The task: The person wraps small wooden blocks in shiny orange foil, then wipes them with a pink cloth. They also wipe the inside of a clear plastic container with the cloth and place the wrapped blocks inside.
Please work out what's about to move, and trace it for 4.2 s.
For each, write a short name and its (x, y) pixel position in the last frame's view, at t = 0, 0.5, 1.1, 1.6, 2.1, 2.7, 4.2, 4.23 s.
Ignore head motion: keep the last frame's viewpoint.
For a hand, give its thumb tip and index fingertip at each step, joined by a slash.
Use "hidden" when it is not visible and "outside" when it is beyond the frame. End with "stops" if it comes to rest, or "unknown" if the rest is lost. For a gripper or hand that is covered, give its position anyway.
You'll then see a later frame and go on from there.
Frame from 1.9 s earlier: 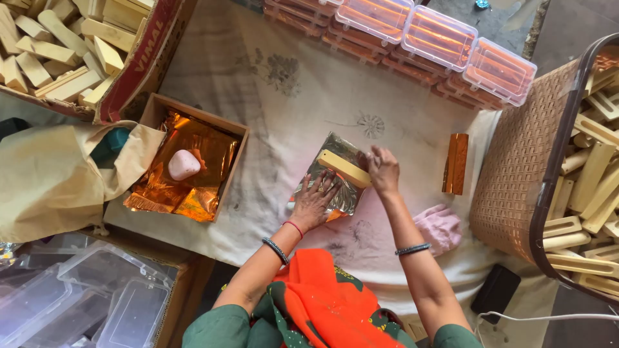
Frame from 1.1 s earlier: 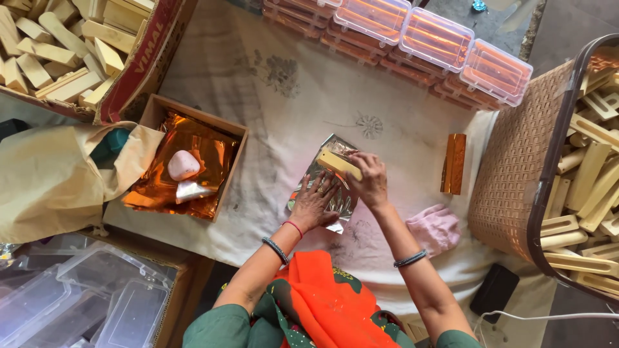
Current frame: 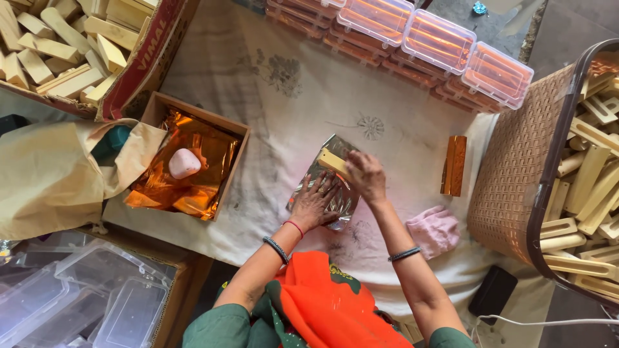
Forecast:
left hand: (339, 214)/(340, 182) (338, 212)/(339, 182) (330, 166)/(333, 150) (323, 163)/(338, 149) (325, 160)/(330, 155) (317, 168)/(328, 154) (335, 194)/(327, 159) (334, 198)/(331, 162)
right hand: (346, 165)/(353, 152) (353, 158)/(358, 153) (353, 173)/(353, 170) (349, 178)/(350, 171) (360, 184)/(362, 175) (372, 170)/(374, 171) (355, 188)/(358, 175) (355, 187)/(358, 174)

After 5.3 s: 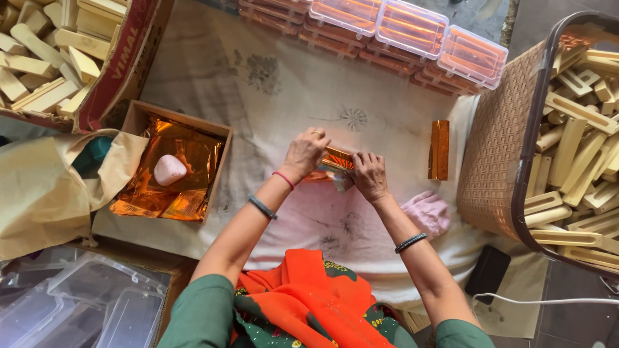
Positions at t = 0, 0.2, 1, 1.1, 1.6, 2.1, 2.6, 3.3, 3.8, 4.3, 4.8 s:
left hand: (327, 154)/(326, 144) (322, 156)/(328, 148) (320, 159)/(325, 149) (320, 163)/(323, 148) (314, 153)/(317, 143) (334, 199)/(327, 185) (328, 167)/(325, 164) (323, 163)/(330, 144) (312, 155)/(322, 135) (327, 206)/(335, 177) (330, 177)/(340, 163)

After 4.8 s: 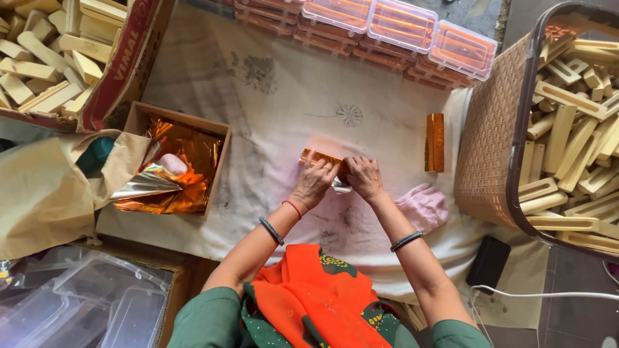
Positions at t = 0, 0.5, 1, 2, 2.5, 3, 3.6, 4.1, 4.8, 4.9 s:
orange and silver foil sheet: (327, 164) (329, 171) (337, 171) (323, 176) (328, 177) (327, 182) (327, 187) (319, 190) (411, 134) (416, 131)
left hand: (327, 175)/(337, 161) (329, 173)/(323, 173) (322, 159)/(328, 157) (296, 168)/(292, 152) (313, 175)/(318, 165) (312, 178)/(317, 174) (313, 187)/(317, 175) (309, 211)/(311, 199) (313, 237)/(310, 223) (313, 237)/(310, 223)
right hand: (347, 176)/(346, 163) (343, 175)/(346, 165) (343, 172)/(349, 154) (340, 186)/(344, 172) (339, 187)/(344, 169) (339, 188)/(341, 176) (337, 197)/(342, 182) (339, 205)/(340, 187) (403, 155)/(419, 154) (407, 152)/(422, 151)

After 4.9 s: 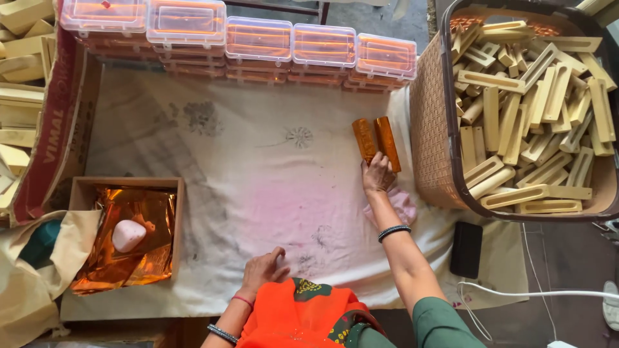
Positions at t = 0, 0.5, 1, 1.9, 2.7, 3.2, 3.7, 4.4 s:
slotted wooden block: hidden hidden hidden hidden hidden hidden (544, 128) (492, 130)
slotted wooden block: hidden hidden hidden hidden (549, 123) (470, 170) (555, 134) (511, 128)
left hand: (288, 268)/(281, 254) (288, 267)/(281, 256) (283, 250)/(281, 255) (290, 199)/(297, 211) (286, 199)/(292, 211) (287, 202)/(293, 213) (289, 202)/(295, 214) (299, 203)/(305, 206)
right hand: (362, 160)/(377, 156) (367, 174)/(379, 157) (375, 219)/(387, 210) (493, 136)/(520, 131) (533, 132)/(538, 132) (484, 180)/(482, 156) (540, 143)/(548, 144) (478, 147)/(479, 152)

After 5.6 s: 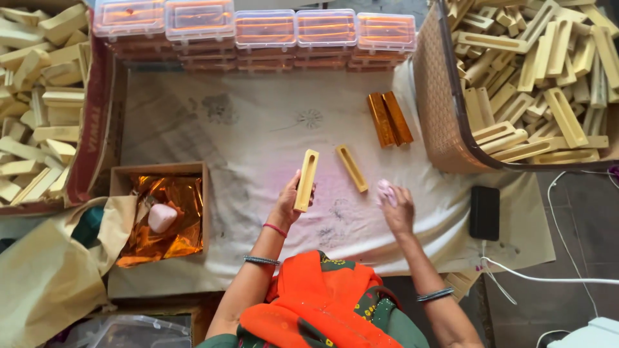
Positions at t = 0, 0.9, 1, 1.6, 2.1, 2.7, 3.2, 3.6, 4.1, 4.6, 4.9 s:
pink cloth: (386, 192) (314, 186) (298, 221) (305, 158) (308, 179) (296, 218) (294, 168) (297, 157) (291, 197) (310, 160) (289, 193)
slotted wooden block: (307, 181) (303, 186) (298, 180) (301, 188) (292, 181) (288, 181) (299, 190) (300, 184) (297, 176) (303, 190) (297, 171)
left hand: (298, 170)/(311, 180) (299, 172)/(313, 180) (292, 172)/(304, 178) (283, 171)/(307, 164) (284, 170)/(299, 172) (292, 174)/(299, 176) (291, 172)/(305, 178) (294, 170)/(303, 185) (286, 168)/(302, 177) (294, 174)/(310, 186) (287, 166)/(298, 175)
right hand: (381, 195)/(388, 185) (316, 193)/(309, 179) (309, 216)/(301, 198) (306, 162)/(303, 147) (313, 177)/(311, 163) (301, 215)/(296, 199) (299, 176)/(295, 157) (304, 146)/(298, 138) (293, 189)/(292, 176) (314, 138)/(317, 149) (294, 188)/(293, 174)

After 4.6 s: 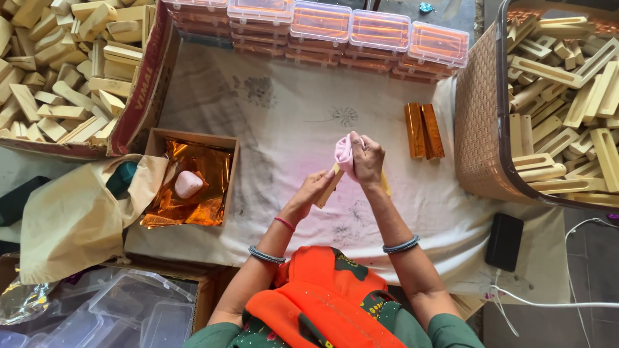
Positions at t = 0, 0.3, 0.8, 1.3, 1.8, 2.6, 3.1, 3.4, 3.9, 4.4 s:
pink cloth: (344, 155) (321, 182) (343, 153) (323, 198) (346, 166) (328, 185) (318, 193) (328, 170) (353, 134) (328, 177)
slotted wooden block: (330, 184) (325, 165) (330, 182) (319, 162) (322, 171) (319, 169) (324, 164) (324, 172) (325, 172) (322, 162)
left hand: (325, 166)/(337, 182) (316, 158)/(325, 169) (327, 168)/(338, 179) (311, 155)/(323, 161) (317, 157)/(328, 168) (316, 157)/(327, 166) (311, 155)/(326, 164) (311, 156)/(330, 164) (324, 159)/(334, 170) (317, 155)/(325, 166)
right hand: (351, 135)/(351, 147) (325, 179)/(326, 165) (349, 137)/(346, 136) (322, 196)/(328, 177) (348, 161)/(352, 148) (326, 182)/(324, 165) (318, 191)/(319, 177) (324, 168)/(327, 154) (353, 128)/(355, 123) (325, 179)/(334, 157)

